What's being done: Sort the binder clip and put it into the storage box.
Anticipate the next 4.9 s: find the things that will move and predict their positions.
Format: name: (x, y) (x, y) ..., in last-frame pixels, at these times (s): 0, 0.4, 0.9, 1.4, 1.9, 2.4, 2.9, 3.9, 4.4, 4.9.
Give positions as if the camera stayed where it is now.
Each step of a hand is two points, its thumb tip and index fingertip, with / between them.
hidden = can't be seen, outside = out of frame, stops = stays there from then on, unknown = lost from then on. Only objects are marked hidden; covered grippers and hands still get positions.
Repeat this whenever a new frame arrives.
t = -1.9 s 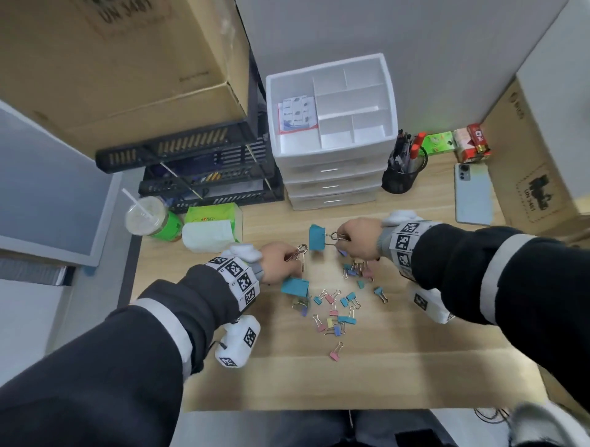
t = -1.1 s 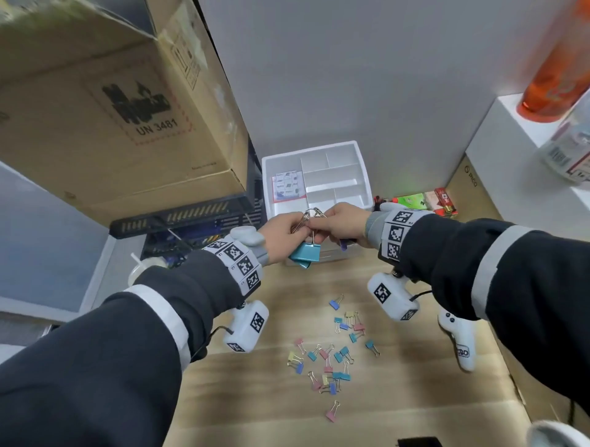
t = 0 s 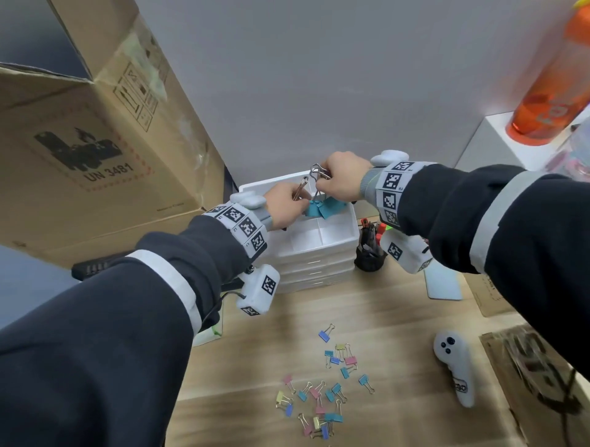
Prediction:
large blue binder clip: hidden hidden hidden (329, 205) (311, 224) (303, 215) (296, 209) (306, 213) (305, 213) (301, 214)
large blue binder clip: hidden hidden hidden (278, 221) (288, 226) (293, 233) (285, 198) (299, 210) stops
left hand: (304, 201)/(309, 201) (310, 210)/(319, 210) (310, 207)/(311, 203) (304, 178)/(300, 210) (318, 195)/(320, 218) (314, 236)/(318, 228) (304, 210)/(297, 196) (298, 214)/(291, 216) (299, 213)/(293, 199) (291, 216)/(283, 206)
right hand: (322, 182)/(330, 188) (335, 187)/(333, 191) (325, 179)/(334, 173) (314, 171)/(320, 184) (308, 191)/(311, 196) (310, 187)/(305, 186) (303, 176)/(304, 176) (297, 200)/(295, 197) (320, 212)/(321, 182) (317, 193)/(316, 180)

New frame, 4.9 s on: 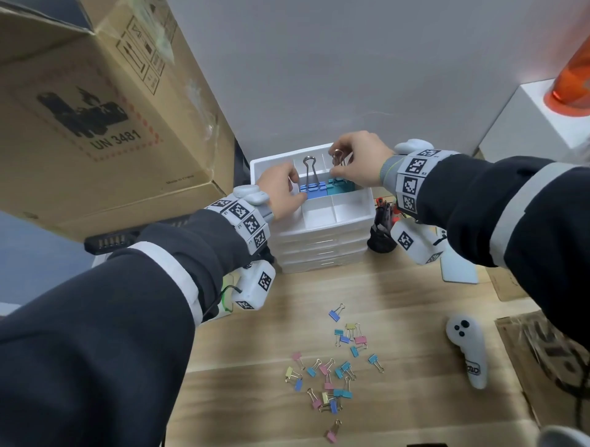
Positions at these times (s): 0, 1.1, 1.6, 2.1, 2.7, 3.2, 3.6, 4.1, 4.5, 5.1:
small teal binder clip: (355, 351) (355, 351) (355, 351) (355, 351) (365, 352) (373, 353) hidden hidden hidden hidden
small teal binder clip: (342, 394) (342, 394) (342, 394) (342, 394) (342, 394) (342, 394) (342, 394) (342, 394) (349, 386) (352, 358)
left hand: (303, 192)/(295, 182) (297, 321)/(300, 321) (333, 372)/(339, 366) (336, 375)/(339, 367) (329, 366)/(324, 362) (341, 358)/(333, 356) (353, 355)/(337, 362) (336, 340)/(323, 356) (321, 342)/(309, 357) (319, 347)/(307, 362)
right hand: (332, 168)/(331, 154) (362, 332)/(369, 329) (373, 365)/(375, 357) (368, 353)/(362, 353) (362, 358)/(353, 347) (367, 359)/(371, 353) (376, 349)/(379, 366) (356, 393)/(352, 379) (348, 391)/(348, 380) (348, 354)/(355, 366)

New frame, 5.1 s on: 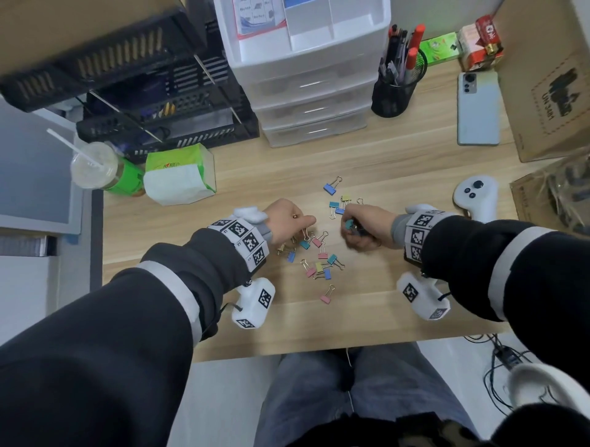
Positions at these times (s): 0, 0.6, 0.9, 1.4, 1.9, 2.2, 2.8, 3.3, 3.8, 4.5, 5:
small teal binder clip: (332, 260) (332, 260) (332, 260) (335, 256) (348, 222) (347, 209) hidden hidden hidden hidden hidden
left hand: (313, 217)/(300, 233) (292, 224)/(289, 238) (297, 238)/(290, 244) (306, 247)/(295, 244) (301, 213)/(286, 229) (305, 209)/(294, 219) (297, 201)/(281, 223) (297, 208)/(286, 228) (290, 209)/(279, 226) (292, 197)/(287, 207) (343, 176)/(346, 180)
right hand: (344, 222)/(352, 232) (336, 233)/(332, 244) (325, 249)/(337, 249) (326, 260)/(343, 251) (343, 220)/(348, 227) (332, 200)/(336, 214) (331, 204)/(343, 198) (326, 220)/(333, 211) (322, 224)/(334, 220) (324, 212)/(326, 218) (328, 190)/(313, 191)

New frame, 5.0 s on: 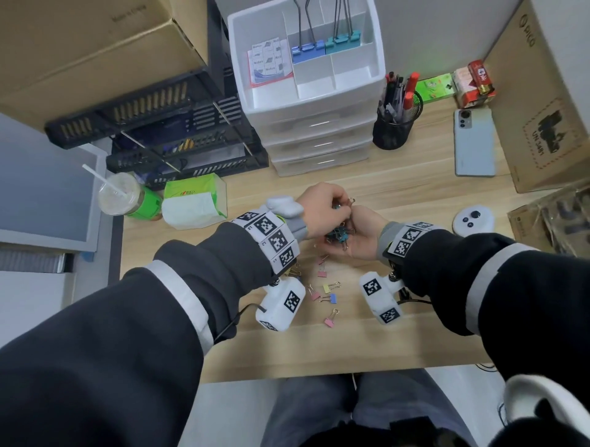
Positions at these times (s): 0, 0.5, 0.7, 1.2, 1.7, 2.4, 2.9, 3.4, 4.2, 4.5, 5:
left hand: (345, 207)/(347, 211) (336, 183)/(347, 185) (315, 139)/(324, 142) (271, 40)/(271, 26) (289, 15)/(301, 9) (267, 33)/(281, 29) (267, 36)/(281, 30) (266, 40)/(279, 37) (290, 182)/(293, 169) (289, 234)/(289, 228) (297, 255)/(295, 252)
right hand: (332, 218)/(317, 220) (329, 197)/(332, 210) (325, 166)/(328, 181) outside outside outside/(308, 16) outside outside (314, 166)/(312, 164) (363, 236)/(370, 232) (368, 238)/(374, 236)

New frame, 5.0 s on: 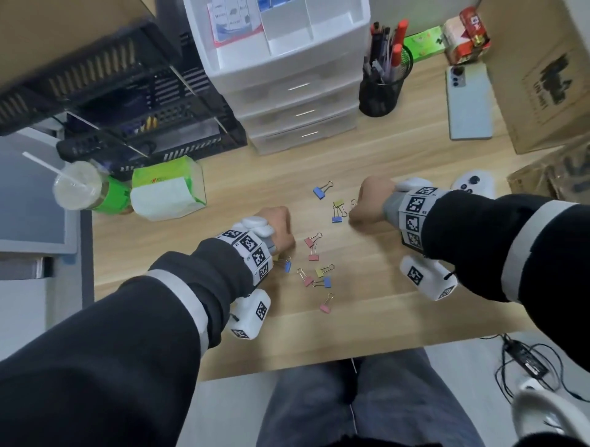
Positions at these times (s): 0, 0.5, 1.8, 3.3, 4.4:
left hand: (285, 239)/(283, 236) (305, 237)/(302, 236) (288, 226)/(283, 236) (308, 282)/(300, 275) (285, 260)/(277, 270)
right hand: (361, 214)/(367, 212) (331, 236)/(324, 242) (334, 239)/(321, 247) (328, 242)/(321, 244) (324, 310)/(320, 304)

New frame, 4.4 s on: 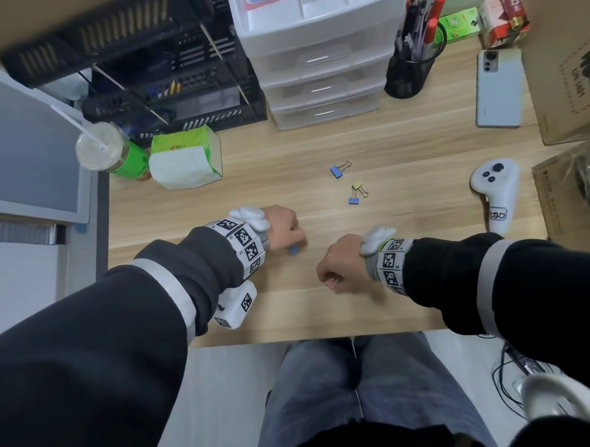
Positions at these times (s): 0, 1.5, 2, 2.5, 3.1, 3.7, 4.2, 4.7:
left hand: (298, 235)/(289, 245) (351, 130)/(349, 124) outside/(268, 3) outside outside/(263, 9) (264, 2)/(264, 14) (258, 33)/(257, 43) (256, 166)/(262, 157)
right hand: (333, 287)/(329, 282) (331, 133)/(319, 130) (345, 10)/(343, 13) outside outside outside outside (332, 107)/(324, 105)

